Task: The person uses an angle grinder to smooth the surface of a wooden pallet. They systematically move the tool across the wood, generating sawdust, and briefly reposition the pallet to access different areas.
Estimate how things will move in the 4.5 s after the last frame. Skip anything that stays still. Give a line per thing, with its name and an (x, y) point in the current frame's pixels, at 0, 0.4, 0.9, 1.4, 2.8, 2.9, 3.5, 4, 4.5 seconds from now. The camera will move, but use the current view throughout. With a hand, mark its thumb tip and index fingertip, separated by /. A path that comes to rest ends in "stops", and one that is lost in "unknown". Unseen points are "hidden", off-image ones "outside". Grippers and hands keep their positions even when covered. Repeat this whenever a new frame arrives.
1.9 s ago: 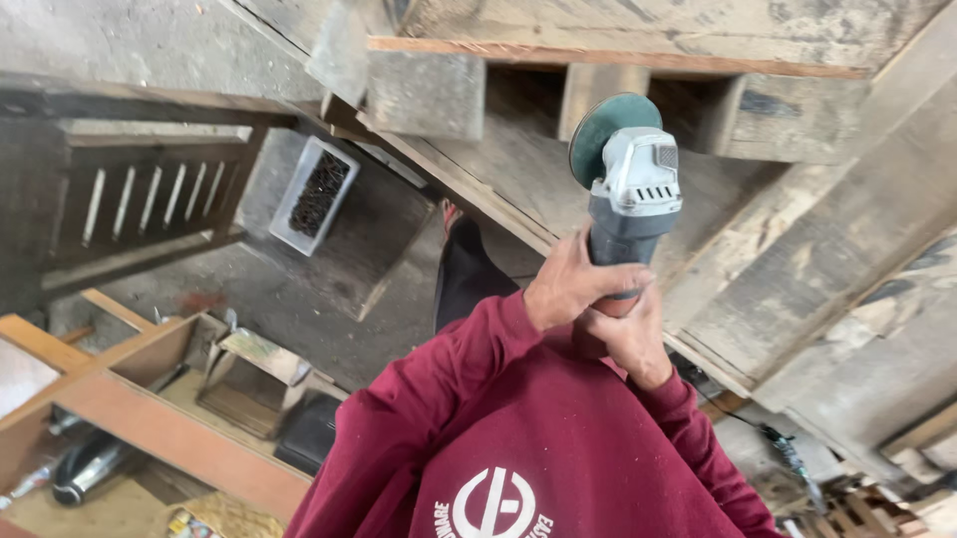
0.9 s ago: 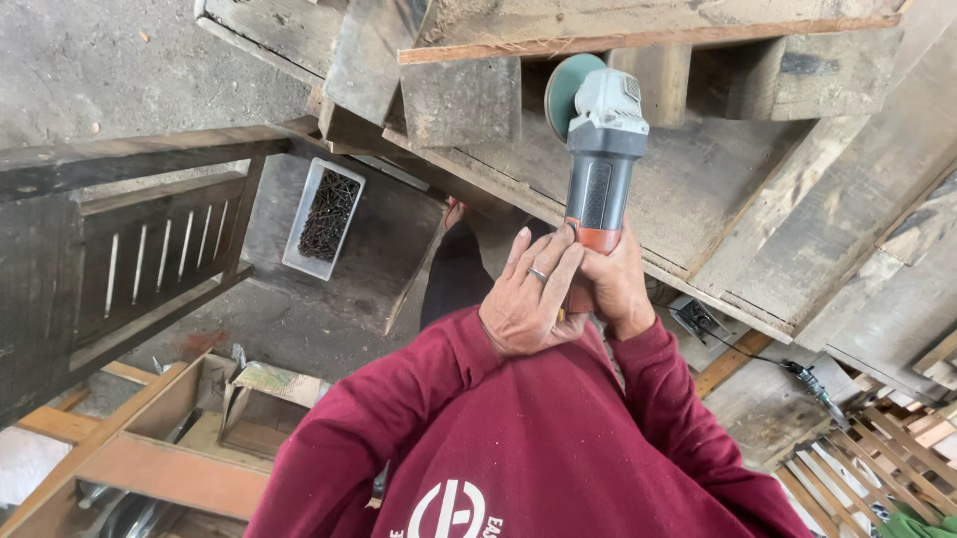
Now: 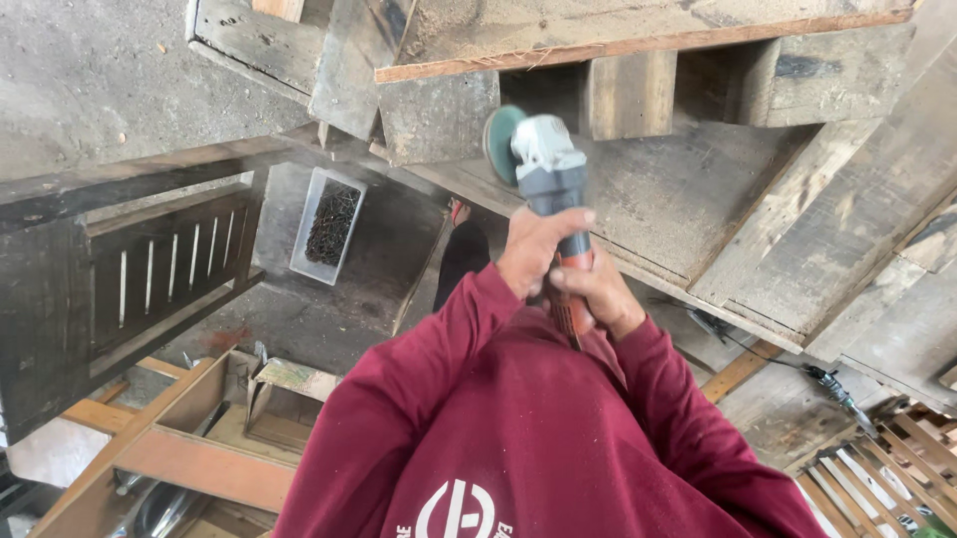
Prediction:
gray and orange angle grinder: (556, 202) (557, 196) (547, 168) (548, 180) (549, 198) (549, 212) (553, 222) (559, 232) (564, 180)
left hand: (584, 211)/(577, 211) (586, 205)/(580, 203) (576, 189)/(573, 187) (576, 188)/(574, 179) (569, 219)/(568, 208) (571, 234)/(571, 216) (578, 250)/(574, 244) (582, 247)/(575, 232) (592, 197)/(586, 200)
right hand: (555, 273)/(547, 247) (556, 269)/(546, 247) (555, 254)/(549, 231) (548, 258)/(542, 220) (545, 279)/(553, 230) (541, 290)/(542, 250) (547, 299)/(545, 267) (548, 299)/(549, 263) (565, 255)/(559, 240)

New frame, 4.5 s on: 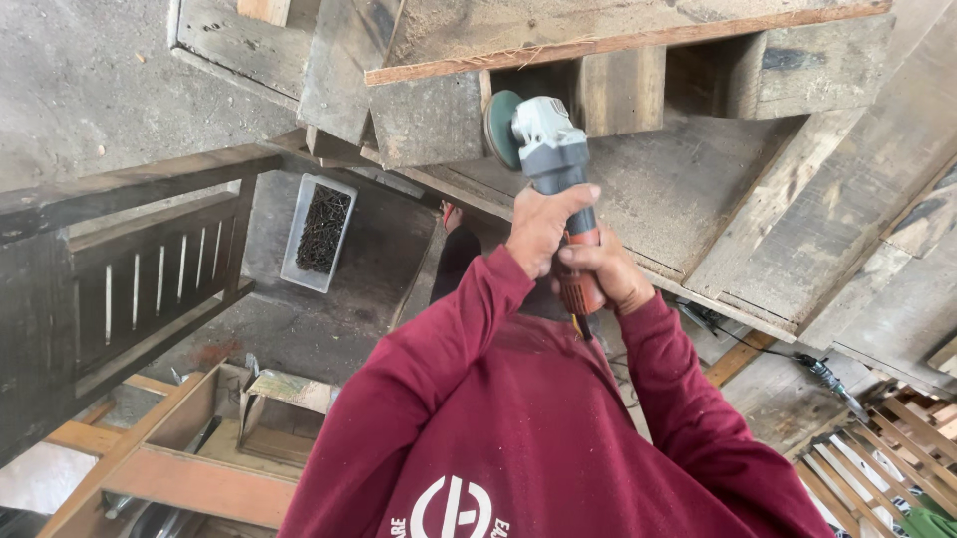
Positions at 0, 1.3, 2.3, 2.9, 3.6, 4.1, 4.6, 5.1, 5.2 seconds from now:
gray and orange angle grinder: (561, 182) (538, 188) (542, 255) (533, 247) (418, 245) (444, 240) (471, 238) (506, 239) (513, 241)
left hand: (589, 198)/(583, 201) (563, 206)/(562, 194) (566, 272)/(571, 259) (546, 260)/(558, 248) (424, 252)/(444, 231) (452, 256)/(472, 234) (479, 256)/(497, 235) (515, 257)/(531, 236) (525, 259)/(541, 239)
right hand: (565, 257)/(557, 242) (536, 270)/(541, 224) (536, 329)/(546, 266) (521, 320)/(539, 254) (432, 317)/(468, 235) (454, 315)/(492, 233) (477, 312)/(515, 231) (506, 313)/(551, 235) (511, 314)/(557, 238)

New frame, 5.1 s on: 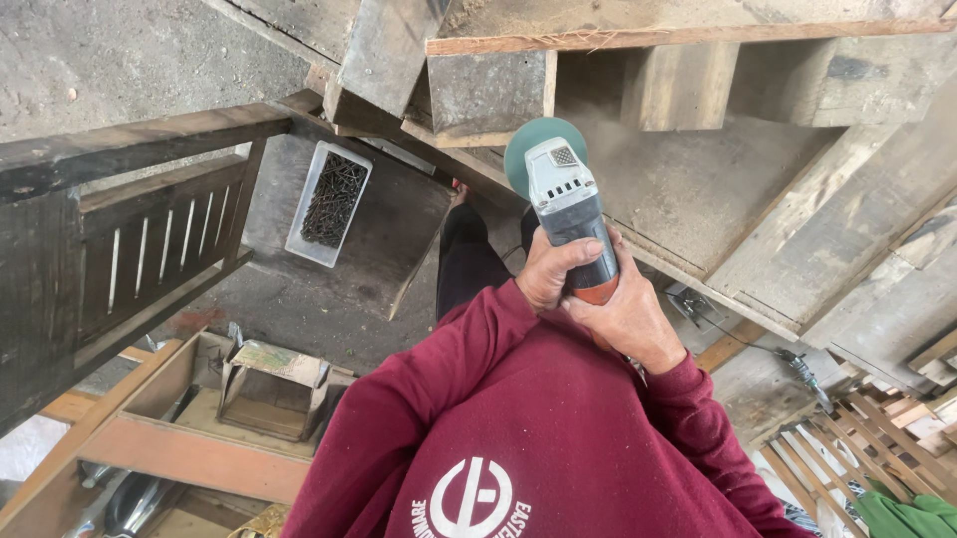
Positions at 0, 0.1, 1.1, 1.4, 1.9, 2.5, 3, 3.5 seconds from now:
gray and orange angle grinder: (574, 226) (580, 229) (507, 214) (539, 220) (490, 213) (474, 198) (460, 159) (452, 172)
left hand: (593, 246)/(603, 225) (602, 249)/(612, 229) (516, 226)/(538, 216) (551, 233)/(574, 224) (502, 230)/(527, 225) (486, 202)/(506, 192) (469, 165)/(493, 161) (458, 168)/(481, 159)
right hand: (568, 303)/(613, 224) (572, 304)/(619, 228) (513, 303)/(557, 221) (540, 306)/(587, 225) (507, 307)/(546, 231) (486, 288)/(516, 196) (480, 257)/(507, 183) (464, 264)/(478, 186)

